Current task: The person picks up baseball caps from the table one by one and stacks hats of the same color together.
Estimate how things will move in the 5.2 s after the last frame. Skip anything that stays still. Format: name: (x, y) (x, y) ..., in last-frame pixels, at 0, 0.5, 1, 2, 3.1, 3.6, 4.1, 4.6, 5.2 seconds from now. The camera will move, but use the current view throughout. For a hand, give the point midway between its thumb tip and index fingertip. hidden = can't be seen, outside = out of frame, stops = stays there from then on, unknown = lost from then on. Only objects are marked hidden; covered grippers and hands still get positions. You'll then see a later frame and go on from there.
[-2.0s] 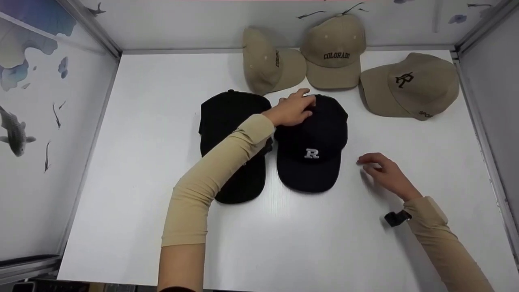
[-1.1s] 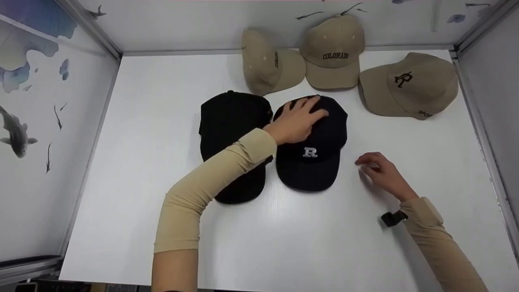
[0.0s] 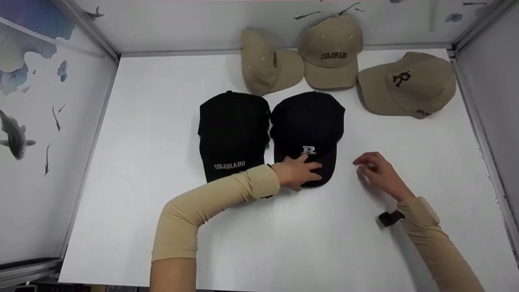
tan cap with black R: (408, 85) (408, 85) (408, 85) (408, 85) hidden hidden (395, 111) (371, 131) (370, 131)
left hand: (313, 184) (311, 180) (307, 180) (302, 180) stops
right hand: (359, 166) (359, 166) (361, 164) (433, 114) unknown

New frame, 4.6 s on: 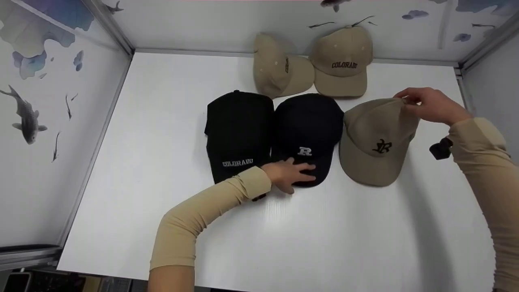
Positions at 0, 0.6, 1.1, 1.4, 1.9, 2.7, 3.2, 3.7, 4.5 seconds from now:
left hand: (307, 186) (307, 187) (308, 188) (308, 188) (320, 165) (287, 73) (276, 73) (273, 67) (278, 62)
right hand: (400, 105) (399, 116) (391, 163) (392, 166) stops

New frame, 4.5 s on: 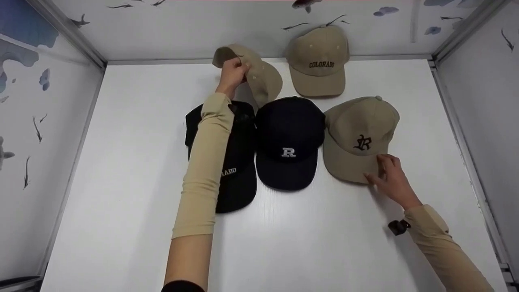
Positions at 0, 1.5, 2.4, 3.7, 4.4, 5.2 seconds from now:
tan Colorado cap: (253, 74) (303, 67) (354, 142) (362, 152) stops
left hand: (254, 68) (298, 60) (358, 125) (373, 115) (363, 115) (330, 119)
right hand: (375, 166) (378, 166) (381, 171) (391, 162) (392, 162) (375, 169)

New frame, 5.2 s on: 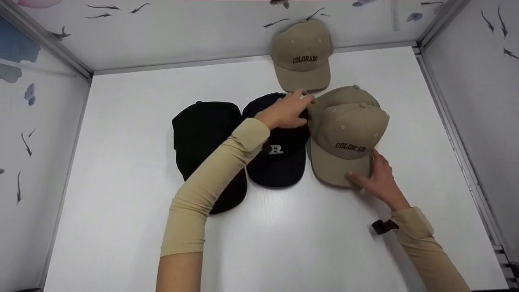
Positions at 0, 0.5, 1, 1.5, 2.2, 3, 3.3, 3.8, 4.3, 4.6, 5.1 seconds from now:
tan cap with black R: (345, 99) (338, 98) (339, 98) (316, 88) stops
tan Colorado cap: (348, 144) (343, 142) (351, 141) (338, 126) stops
tan Colorado cap: (302, 56) (302, 56) (302, 56) (302, 56) (302, 56) (302, 56) (302, 56) (298, 54) (300, 75) (301, 77) (304, 45)
left hand: (314, 114) (287, 115) (277, 112) unknown
right hand: (363, 159) (352, 159) (364, 159) (366, 158) (374, 151) (359, 78) (335, 60) (309, 46) (303, 67) (303, 66) (314, 35)

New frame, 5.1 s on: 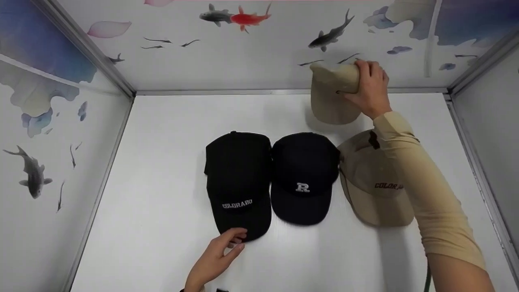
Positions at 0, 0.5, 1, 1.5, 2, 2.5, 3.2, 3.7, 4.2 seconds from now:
tan cap with black R: (356, 145) (356, 145) (356, 145) (356, 145) (356, 145) (356, 145) (370, 135) (368, 132) hidden
tan Colorado cap: (380, 182) (380, 182) (380, 182) (380, 182) (380, 182) (380, 182) (380, 150) (377, 147) hidden
tan Colorado cap: (341, 90) (377, 110) (396, 181) (382, 204) (382, 197) (383, 195) (379, 192) (375, 189) hidden
left hand: (251, 237) (259, 241) (264, 243) (266, 241) (264, 241) (259, 241) (242, 233) (228, 225) unknown
right hand: (351, 81) (398, 100) (421, 170) (403, 188) (405, 182) (409, 195) (390, 206) (386, 203) unknown

